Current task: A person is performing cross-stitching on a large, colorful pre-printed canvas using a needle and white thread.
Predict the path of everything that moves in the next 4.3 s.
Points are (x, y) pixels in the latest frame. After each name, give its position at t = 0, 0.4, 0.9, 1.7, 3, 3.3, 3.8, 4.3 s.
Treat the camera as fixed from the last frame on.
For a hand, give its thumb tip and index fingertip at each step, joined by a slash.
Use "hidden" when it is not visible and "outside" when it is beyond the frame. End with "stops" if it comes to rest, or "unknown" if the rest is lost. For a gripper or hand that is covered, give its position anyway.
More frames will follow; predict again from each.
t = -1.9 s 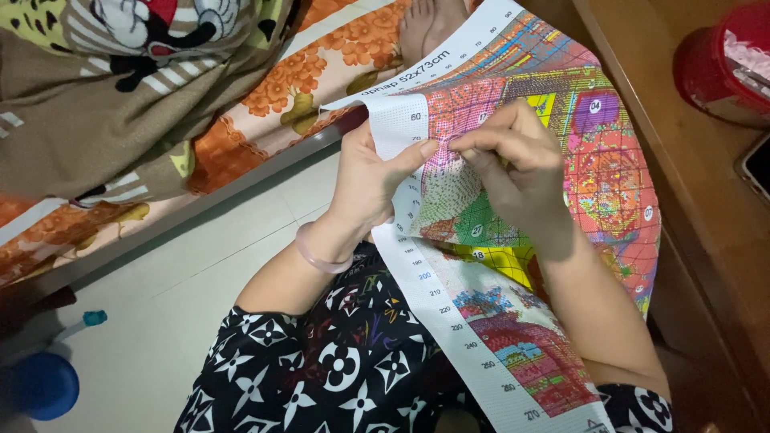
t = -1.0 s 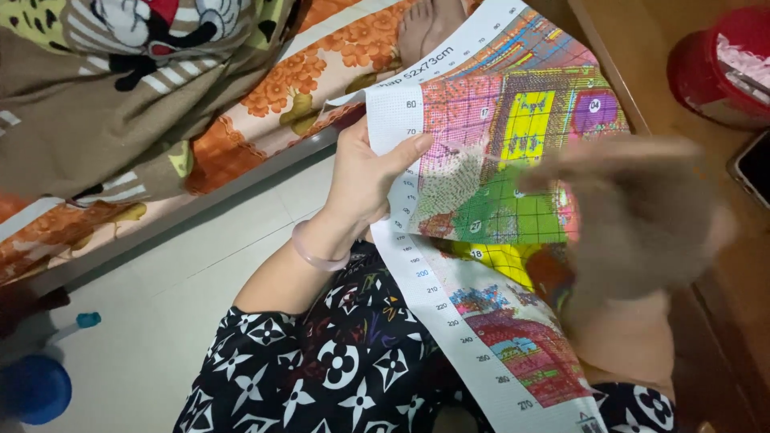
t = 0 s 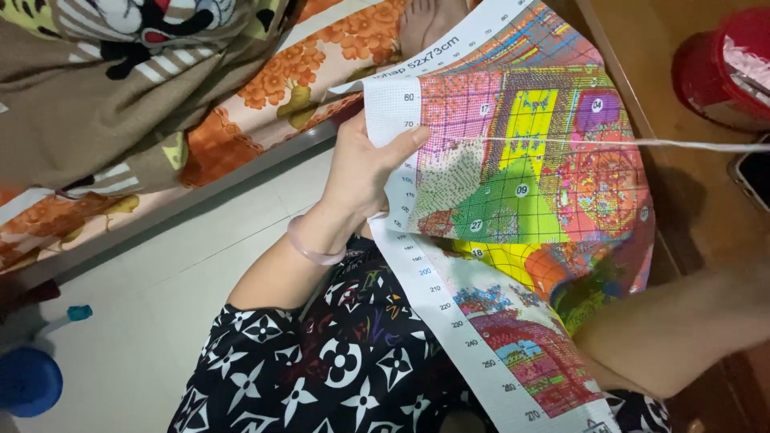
needle with white thread: (469, 153) (451, 149) (448, 143) (453, 147) (443, 147) (425, 155) (428, 152) (630, 144)
left hand: (438, 132)/(418, 114) (430, 142)/(424, 112) (431, 144)/(425, 114) (448, 147)/(430, 123) (451, 147)/(435, 127) (443, 149)/(428, 132) (433, 144)/(420, 121) (436, 142)/(428, 114)

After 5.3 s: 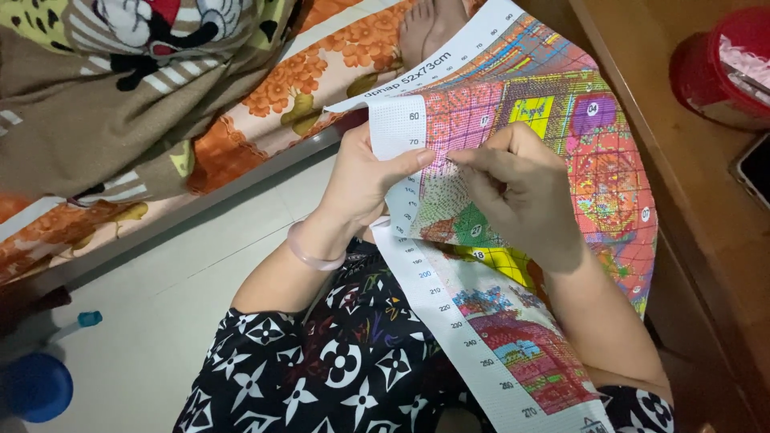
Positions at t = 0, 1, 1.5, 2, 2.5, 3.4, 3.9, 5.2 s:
left hand: (432, 157)/(427, 121) (448, 158)/(434, 132) (447, 158)/(434, 134) (441, 151)/(429, 128) (439, 152)/(424, 129) (442, 156)/(428, 130) (447, 162)/(434, 134) (448, 162)/(435, 138)
right hand: (467, 166)/(452, 152) (468, 148)/(455, 154) (460, 149)/(453, 150) (495, 157)/(485, 169) unknown

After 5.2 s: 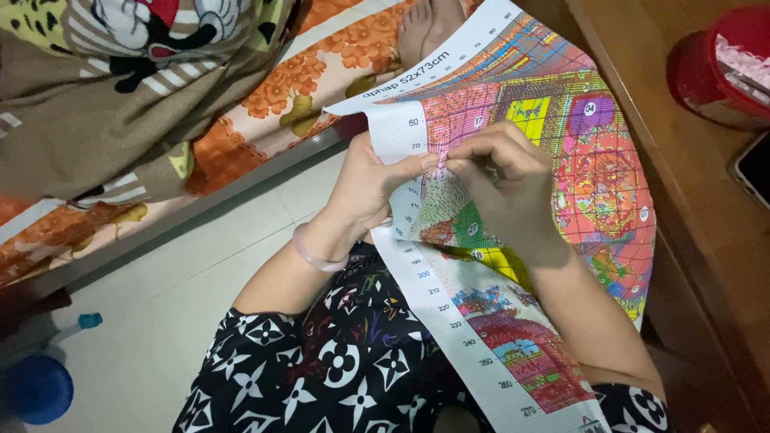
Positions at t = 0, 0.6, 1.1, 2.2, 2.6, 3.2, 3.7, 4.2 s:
needle with white thread: (442, 160) (543, 151) (554, 168) (452, 154) (453, 153) (452, 157) (431, 156) (646, 228)
left hand: (446, 162)/(433, 139) (428, 157)/(423, 131) (436, 152)/(433, 123) (437, 151)/(434, 122) (453, 149)/(437, 132) (453, 153)/(438, 135) (452, 153)/(437, 137) (432, 147)/(429, 123)
right hand: (452, 154)/(446, 151) (622, 149)/(598, 162) (655, 148)/(610, 156) (472, 159)/(456, 150) (474, 144)/(457, 148) (470, 149)/(456, 153) (449, 152)/(434, 155) (636, 196)/(639, 203)

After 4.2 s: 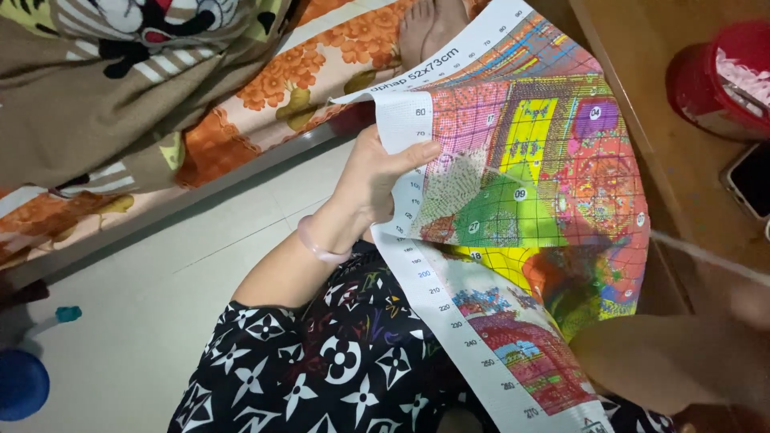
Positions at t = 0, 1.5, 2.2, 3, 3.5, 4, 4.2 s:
needle with white thread: (650, 235) (459, 152) (460, 156) (454, 151) (495, 152) (682, 307) (510, 185)
left hand: (438, 147)/(434, 123) (445, 149)/(443, 129) (448, 150)/(443, 131) (456, 146)/(445, 131) (439, 145)/(435, 123) (432, 143)/(425, 119) (432, 140)/(429, 112)
right hand: (640, 203)/(645, 211) (478, 150)/(466, 147) (479, 148)/(466, 150) (465, 146)/(464, 144) (505, 153)/(508, 161) (723, 301)/(706, 306) (530, 188)/(523, 186)

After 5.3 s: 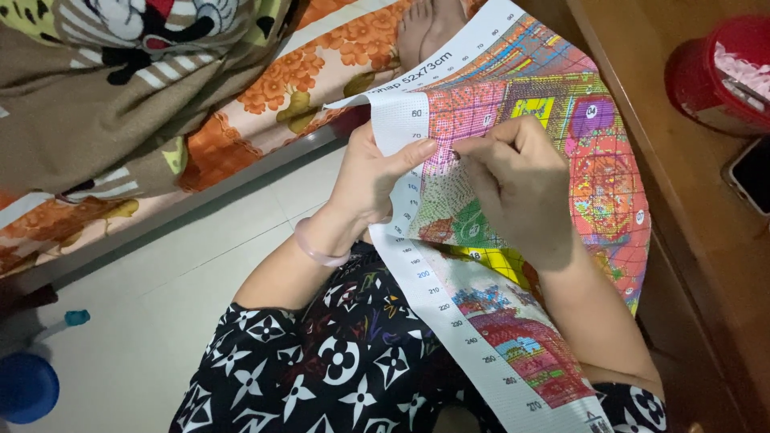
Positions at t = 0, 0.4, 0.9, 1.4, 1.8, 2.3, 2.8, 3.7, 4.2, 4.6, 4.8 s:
needle with white thread: (452, 148) (450, 148) (449, 147) (436, 151) (583, 202) (513, 199) (448, 149) (450, 151) (438, 152) (498, 137) (533, 128)
left hand: (435, 146)/(431, 114) (437, 147)/(432, 123) (448, 143)/(438, 126) (449, 145)/(435, 131) (432, 144)/(426, 115) (428, 146)/(424, 119) (429, 147)/(426, 118) (443, 146)/(425, 132) (446, 147)/(431, 133) (434, 139)/(421, 131) (431, 144)/(421, 117)
right hand: (468, 151)/(460, 146) (471, 146)/(458, 142) (468, 140)/(455, 144) (454, 146)/(433, 154) (620, 165)/(618, 185) (543, 180)/(540, 185) (463, 152)/(452, 143) (471, 143)/(455, 148) (455, 147)/(447, 146) (447, 146)/(440, 148) (591, 114)/(601, 105)

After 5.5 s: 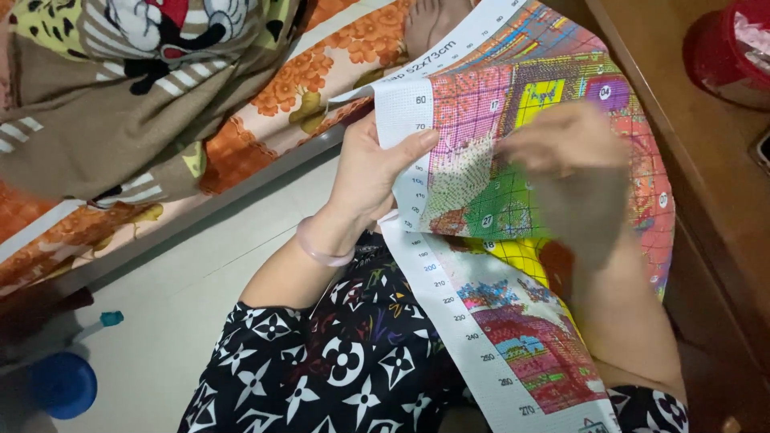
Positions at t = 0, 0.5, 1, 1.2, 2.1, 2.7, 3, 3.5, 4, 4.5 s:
needle with white thread: (494, 152) (453, 141) (457, 143) (460, 145) (446, 144) (525, 146) (494, 156) (453, 169) (450, 140) (451, 142)
left hand: (433, 139)/(427, 107) (438, 142)/(430, 107) (442, 148)/(432, 112) (443, 144)/(433, 107) (454, 139)/(434, 125) (438, 138)/(428, 105) (438, 141)/(430, 116) stops
right hand: (521, 147)/(509, 157) (472, 149)/(460, 140) (469, 148)/(464, 144) (472, 141)/(466, 139) (456, 142)/(451, 142) (573, 140)/(575, 147) unknown

